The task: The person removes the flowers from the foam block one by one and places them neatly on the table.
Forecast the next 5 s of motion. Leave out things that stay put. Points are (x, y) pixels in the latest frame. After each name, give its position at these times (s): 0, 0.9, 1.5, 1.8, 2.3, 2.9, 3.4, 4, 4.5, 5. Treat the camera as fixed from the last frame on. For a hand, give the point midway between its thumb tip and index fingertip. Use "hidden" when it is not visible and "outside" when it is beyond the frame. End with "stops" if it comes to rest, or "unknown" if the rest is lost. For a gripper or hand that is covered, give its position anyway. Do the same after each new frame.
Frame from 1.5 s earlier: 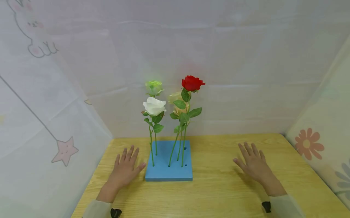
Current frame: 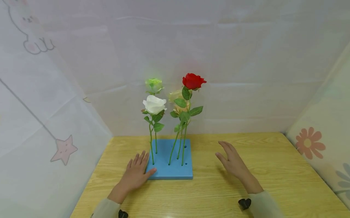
right hand: (213, 148) (200, 144) (195, 143) (191, 143) (185, 141) (182, 141) (180, 141) (179, 141) (178, 142) (180, 138)

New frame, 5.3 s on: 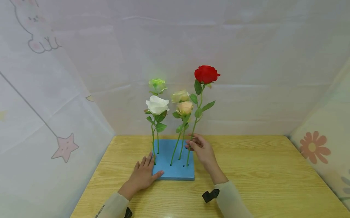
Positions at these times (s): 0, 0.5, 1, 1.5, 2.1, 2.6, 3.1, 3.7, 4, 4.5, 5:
red rose: (199, 112) (209, 115) (218, 120) (221, 128) (225, 140) (226, 150) (224, 157) (224, 162) (222, 166) stops
right hand: (184, 139) (195, 141) (206, 145) (211, 151) (217, 159) (220, 168) (219, 174) (219, 180) stops

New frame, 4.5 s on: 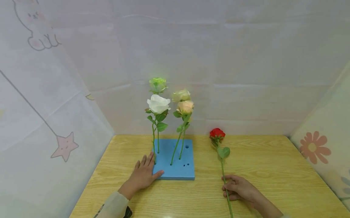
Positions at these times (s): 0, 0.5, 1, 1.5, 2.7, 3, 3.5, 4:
right hand: (219, 182) (221, 181) (216, 173) (206, 162) (185, 148) (181, 147) (176, 145) (173, 145)

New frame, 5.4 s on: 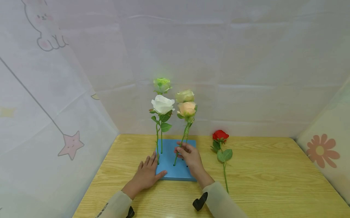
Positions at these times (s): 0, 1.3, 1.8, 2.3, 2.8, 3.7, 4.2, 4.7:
peach rose: (186, 129) (201, 128) (214, 131) (224, 136) (232, 140) (246, 148) (249, 153) (248, 158)
right hand: (172, 145) (187, 143) (200, 147) (211, 150) (222, 153) (236, 158) (241, 162) (241, 165)

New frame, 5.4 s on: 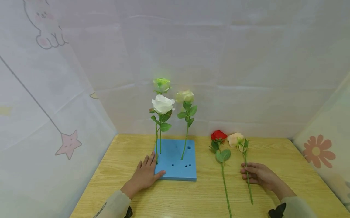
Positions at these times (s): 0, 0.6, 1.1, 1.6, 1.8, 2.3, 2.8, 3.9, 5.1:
right hand: (238, 166) (243, 165) (247, 160) (234, 155) (230, 152) (219, 150) (210, 147) (192, 141) (183, 138)

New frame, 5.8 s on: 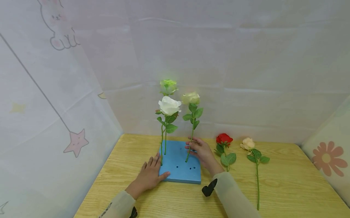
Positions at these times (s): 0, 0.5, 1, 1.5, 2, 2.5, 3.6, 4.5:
pale yellow rose: (193, 124) (193, 122) (194, 121) (199, 120) (209, 123) (221, 129) (243, 145) (268, 154)
right hand: (184, 140) (184, 140) (185, 138) (189, 138) (199, 143) (211, 149) (234, 163) (260, 171)

